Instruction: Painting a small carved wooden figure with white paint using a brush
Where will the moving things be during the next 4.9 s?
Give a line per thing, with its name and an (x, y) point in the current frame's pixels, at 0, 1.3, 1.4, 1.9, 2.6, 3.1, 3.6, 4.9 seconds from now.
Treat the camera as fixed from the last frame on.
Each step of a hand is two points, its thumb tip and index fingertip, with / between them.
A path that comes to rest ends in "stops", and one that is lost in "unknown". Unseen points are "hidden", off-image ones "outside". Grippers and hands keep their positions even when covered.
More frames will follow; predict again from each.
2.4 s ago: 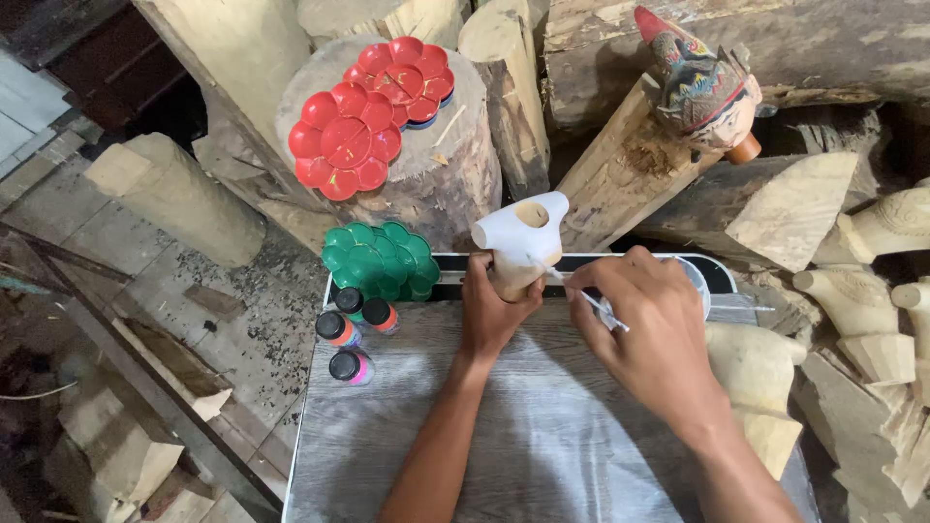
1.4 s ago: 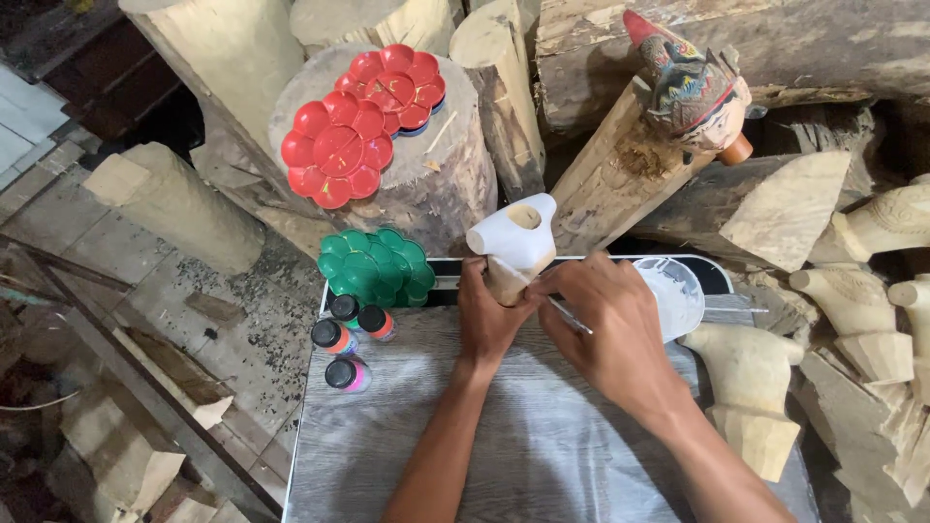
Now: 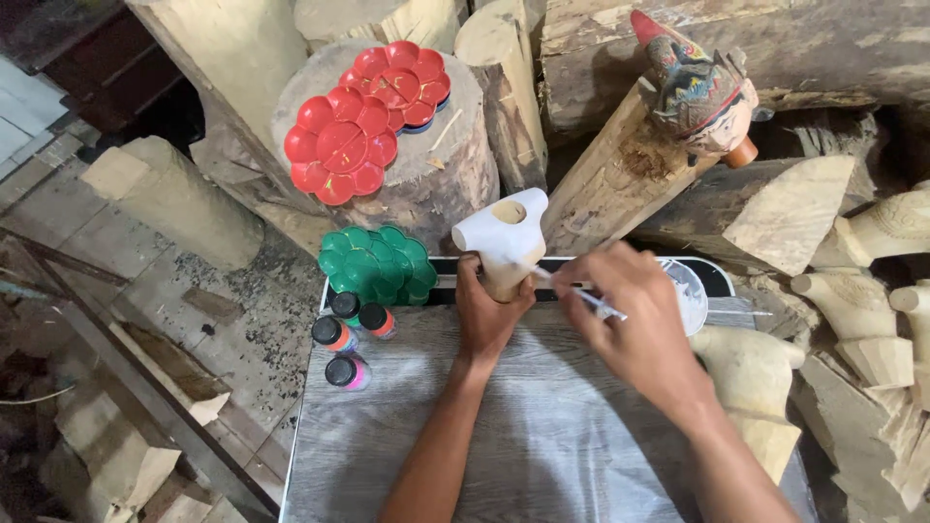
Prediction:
thin white paintbrush: (570, 288) (590, 278) (572, 285) (575, 281) (602, 261) (592, 286) (579, 293) (570, 298)
right hand: (561, 295)/(559, 287) (578, 281)/(580, 274) (563, 295)/(563, 287) (565, 285)/(565, 277) (595, 265)/(595, 257) (576, 290)/(572, 281) (570, 297)/(570, 292) (562, 304)/(560, 296)

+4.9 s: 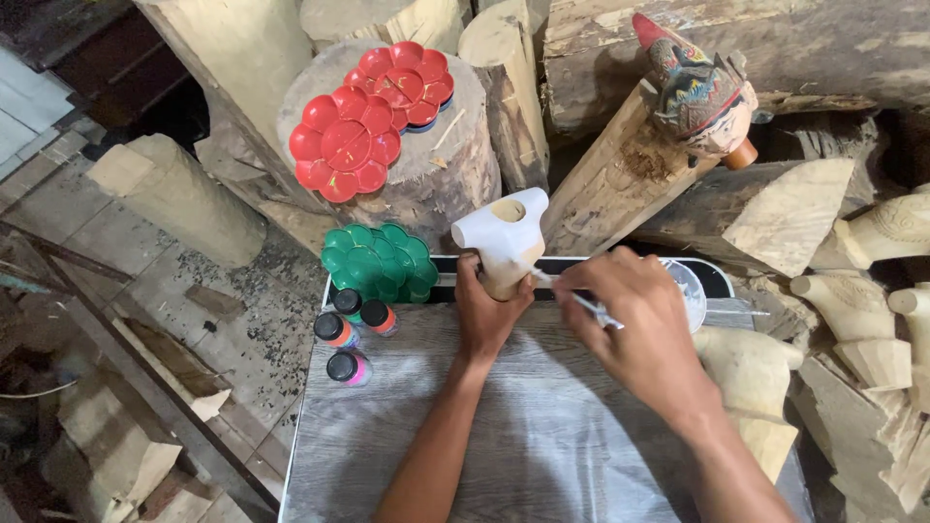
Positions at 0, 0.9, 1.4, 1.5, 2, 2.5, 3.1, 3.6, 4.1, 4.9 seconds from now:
carved wooden torso, partly painted white: (504, 244) (507, 246) (528, 255) (529, 256) (528, 255) (525, 254) (513, 249) stops
thin white paintbrush: (571, 295) (592, 274) (598, 276) (610, 276) (601, 280) (651, 257) (732, 294) (670, 294) (712, 304) (700, 280)
left hand: (531, 282)/(486, 260) (533, 288)/(489, 259) (542, 300)/(504, 267) (540, 301)/(504, 267) (542, 299)/(505, 267) (539, 296)/(501, 272) (531, 289)/(497, 251) stops
right hand: (564, 301)/(562, 293) (586, 275)/(591, 272) (591, 280)/(597, 277) (597, 277)/(604, 273) (587, 282)/(583, 276) (651, 259)/(643, 259) (711, 299)/(704, 304) (662, 307)/(651, 298) (706, 309)/(698, 307) (696, 287)/(691, 282)

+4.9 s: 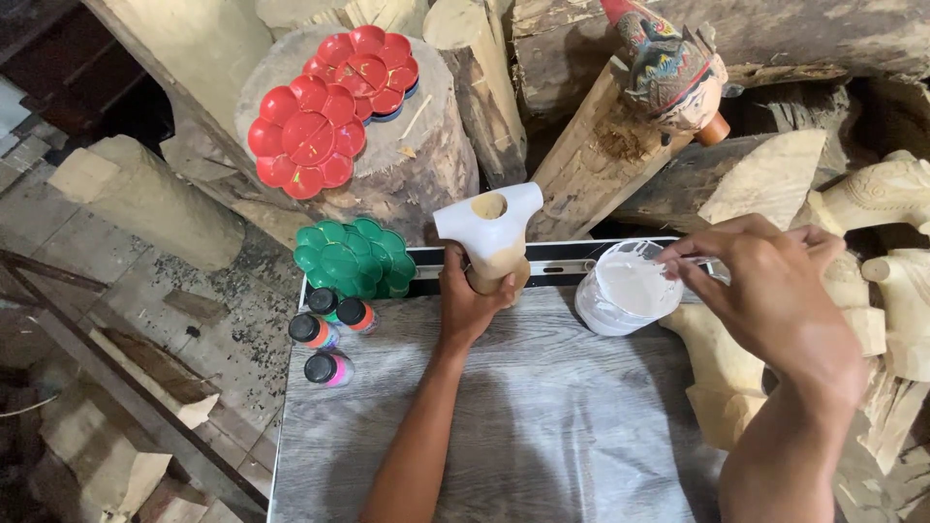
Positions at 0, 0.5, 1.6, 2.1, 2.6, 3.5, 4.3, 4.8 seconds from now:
thin white paintbrush: (676, 260) (651, 281) (664, 239) (652, 251) (650, 258) (645, 259) (619, 240) (586, 242)
right hand: (672, 267)/(668, 262) (647, 294)/(638, 283) (656, 245)/(663, 252) (642, 254)/(639, 256) (644, 263)/(632, 262) (638, 263)/(629, 259) (632, 237)/(608, 242) (582, 245)/(580, 245)

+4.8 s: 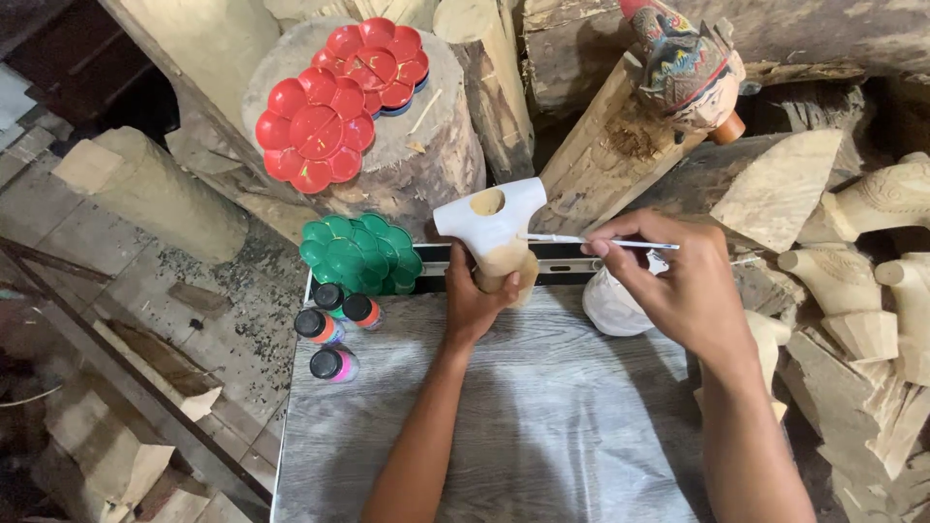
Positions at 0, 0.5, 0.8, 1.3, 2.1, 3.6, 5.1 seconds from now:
right hand: (594, 244)/(591, 244) (591, 249)/(583, 247) (592, 246)/(584, 247) (588, 239)/(580, 241) (589, 238)/(583, 236) (593, 232)/(586, 227) (585, 248)/(573, 241)

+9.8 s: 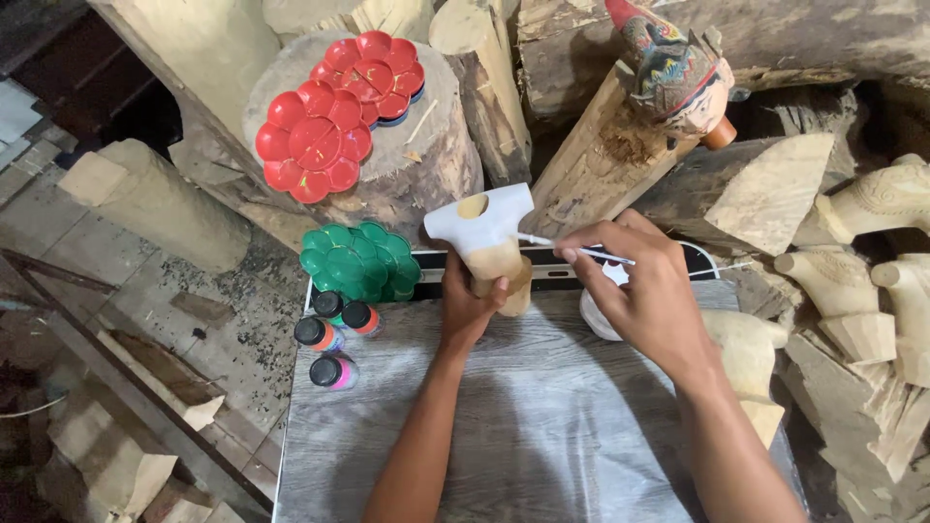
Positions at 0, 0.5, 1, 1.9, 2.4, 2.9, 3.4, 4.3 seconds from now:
thin white paintbrush: (575, 248) (571, 252) (573, 246) (575, 247) (586, 231) (579, 236) (592, 225) (590, 230)
right hand: (560, 252)/(553, 246) (562, 253)/(551, 244) (569, 253)/(559, 244) (567, 249)/(559, 241) (586, 236)/(576, 232) (575, 242)/(567, 234) (592, 231)/(582, 223) (582, 231)/(576, 225)

